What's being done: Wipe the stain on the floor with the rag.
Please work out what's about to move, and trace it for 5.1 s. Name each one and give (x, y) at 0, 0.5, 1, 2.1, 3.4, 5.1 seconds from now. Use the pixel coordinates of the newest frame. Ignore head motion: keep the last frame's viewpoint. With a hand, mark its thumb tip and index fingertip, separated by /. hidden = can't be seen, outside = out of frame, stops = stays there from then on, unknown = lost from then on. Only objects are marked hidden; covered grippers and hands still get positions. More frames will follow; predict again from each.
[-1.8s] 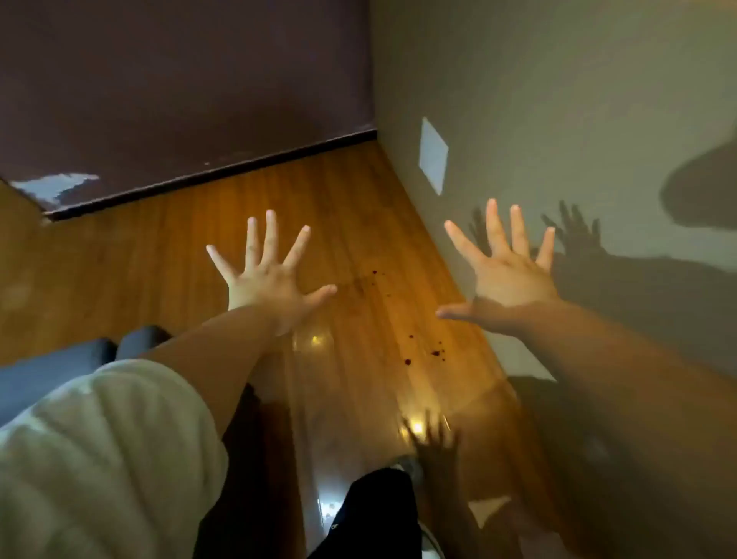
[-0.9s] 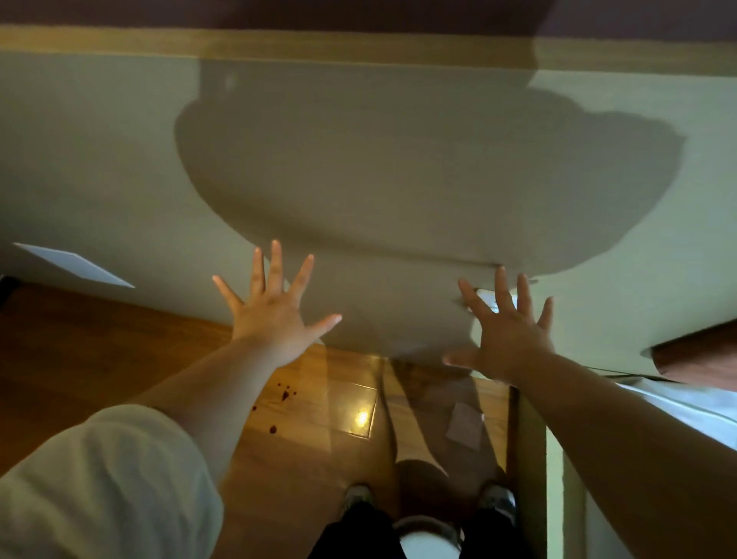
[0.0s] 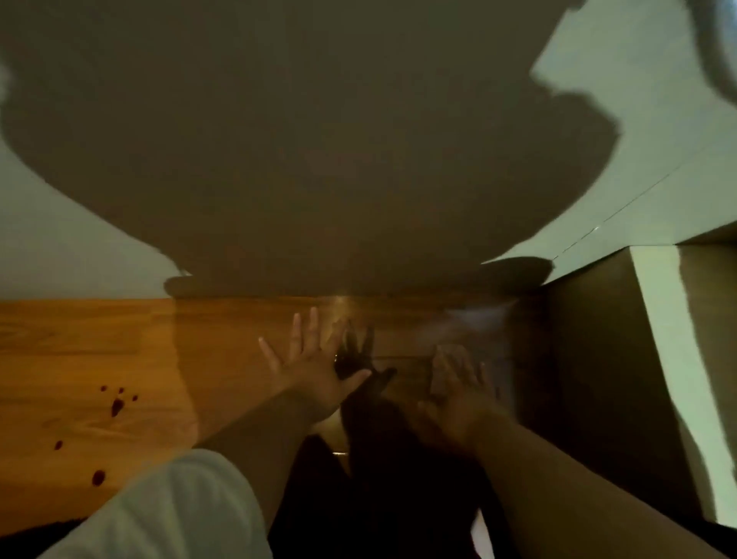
pink rag: (451, 367) (495, 347) (522, 314) (477, 332) (538, 405) (399, 533)
left hand: (370, 368)/(344, 313) (350, 359)/(334, 314) (338, 381)/(325, 322) (340, 383)/(328, 326) (360, 494)/(343, 430) (311, 532)/(309, 493)
right hand: (417, 398)/(441, 347) (468, 342)/(492, 326) (508, 306)/(519, 304) (459, 338)/(470, 311) (520, 430)/(540, 401) outside/(393, 537)

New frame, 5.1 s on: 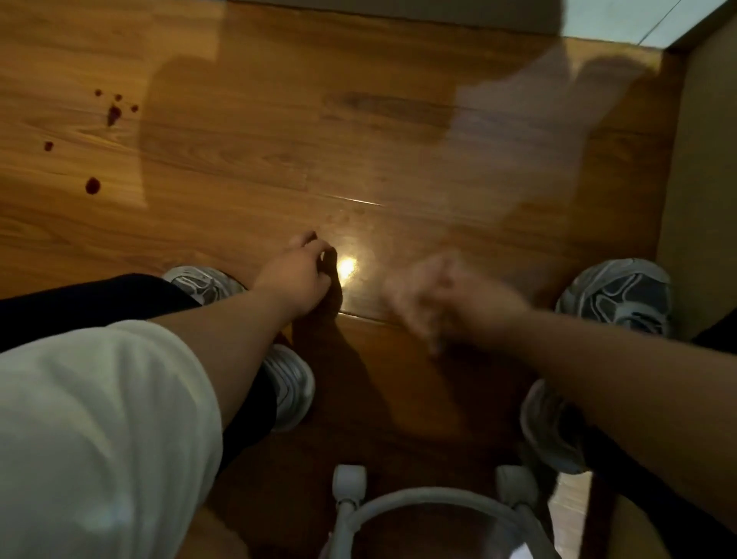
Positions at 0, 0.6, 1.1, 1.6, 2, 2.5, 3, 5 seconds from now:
pink rag: (424, 295) (391, 257) (353, 298) (278, 234) (375, 333) (305, 300) (266, 297) (325, 239)
left hand: (324, 270)/(327, 238) (308, 274)/(316, 236) (325, 273)/(319, 230) (313, 251)/(288, 224) (373, 375)/(399, 353) (331, 330)/(327, 296) (287, 305)/(257, 275) (341, 273)/(347, 237)
right hand: (431, 318)/(416, 297) (408, 289)/(389, 255) (353, 328)/(331, 304) (482, 223)/(499, 184) (455, 232)/(466, 192) (453, 238)/(465, 196) (442, 237)/(451, 193) (436, 181)/(445, 137)

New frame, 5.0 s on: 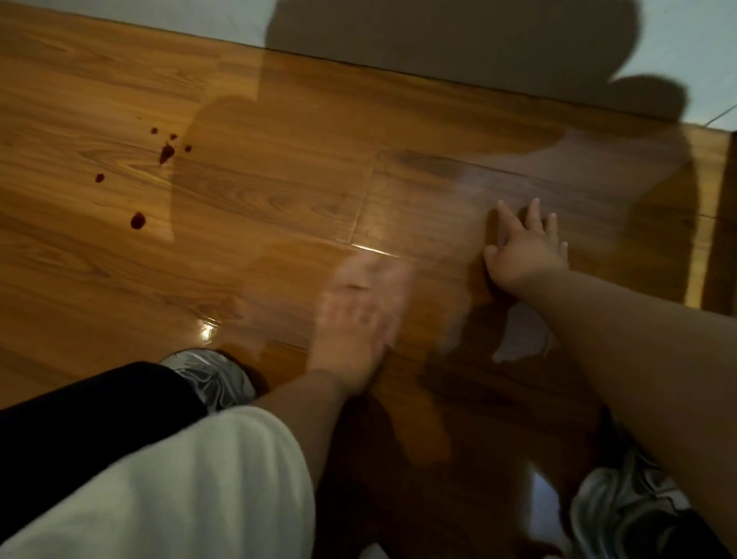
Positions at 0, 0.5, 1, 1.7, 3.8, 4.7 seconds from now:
pink rag: (367, 295) (445, 270) (360, 213) (467, 217) (465, 112) (382, 125)
left hand: (382, 332)/(390, 294) (450, 312)/(466, 280) (374, 244)/(372, 208) (460, 248)/(486, 228) (324, 217)/(306, 139) (403, 147)/(393, 108)
right hand: (487, 245)/(498, 201) (502, 228)/(517, 190) (507, 218)/(515, 184) (518, 207)/(519, 174) (443, 137)/(454, 87) (474, 147)/(505, 117)

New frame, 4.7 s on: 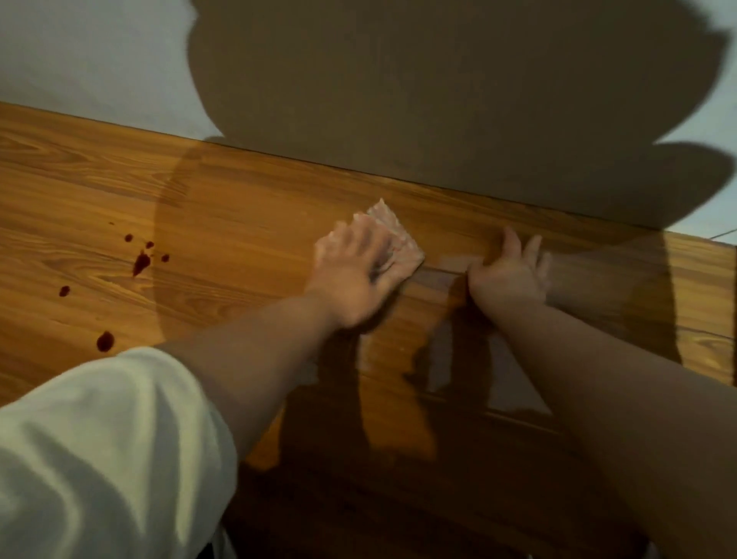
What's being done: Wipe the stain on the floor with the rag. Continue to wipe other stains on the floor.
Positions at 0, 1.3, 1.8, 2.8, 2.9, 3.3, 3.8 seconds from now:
pink rag: (378, 242) (382, 216) (309, 311) (207, 490) (223, 411) (30, 439) (145, 308)
left hand: (402, 269)/(389, 222) (391, 253)/(410, 221) (350, 341)/(324, 299) (226, 436)/(225, 470) (204, 416)/(210, 430) outside/(34, 398) (114, 275)/(134, 295)
right hand: (476, 259)/(507, 226) (463, 268)/(494, 241) (458, 269)/(487, 242) (361, 382)/(351, 358) (334, 402)/(305, 359) (110, 466)/(47, 381) (177, 322)/(161, 289)

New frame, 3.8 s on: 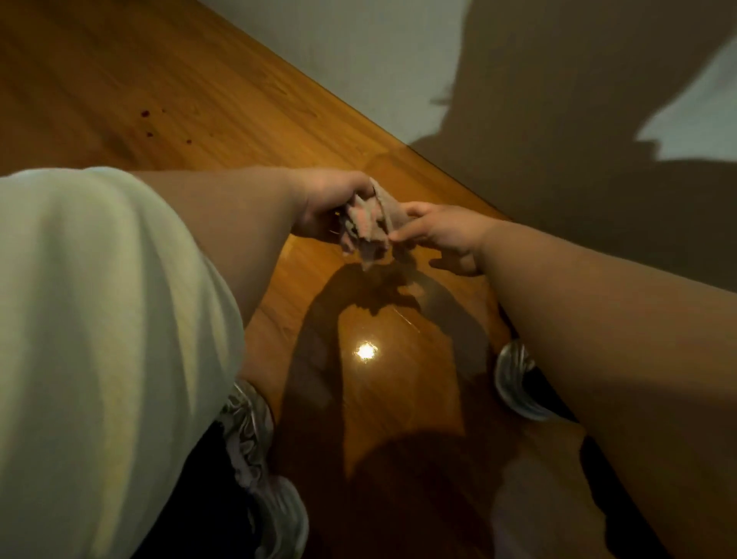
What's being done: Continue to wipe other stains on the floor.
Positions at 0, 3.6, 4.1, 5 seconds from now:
pink rag: (372, 224) (281, 219) (262, 238) (353, 124)
left hand: (370, 197)/(373, 213) (256, 300)/(197, 274) stops
right hand: (389, 241)/(381, 219) (285, 243)/(265, 237) (272, 267)/(253, 273) (348, 137)/(346, 139)

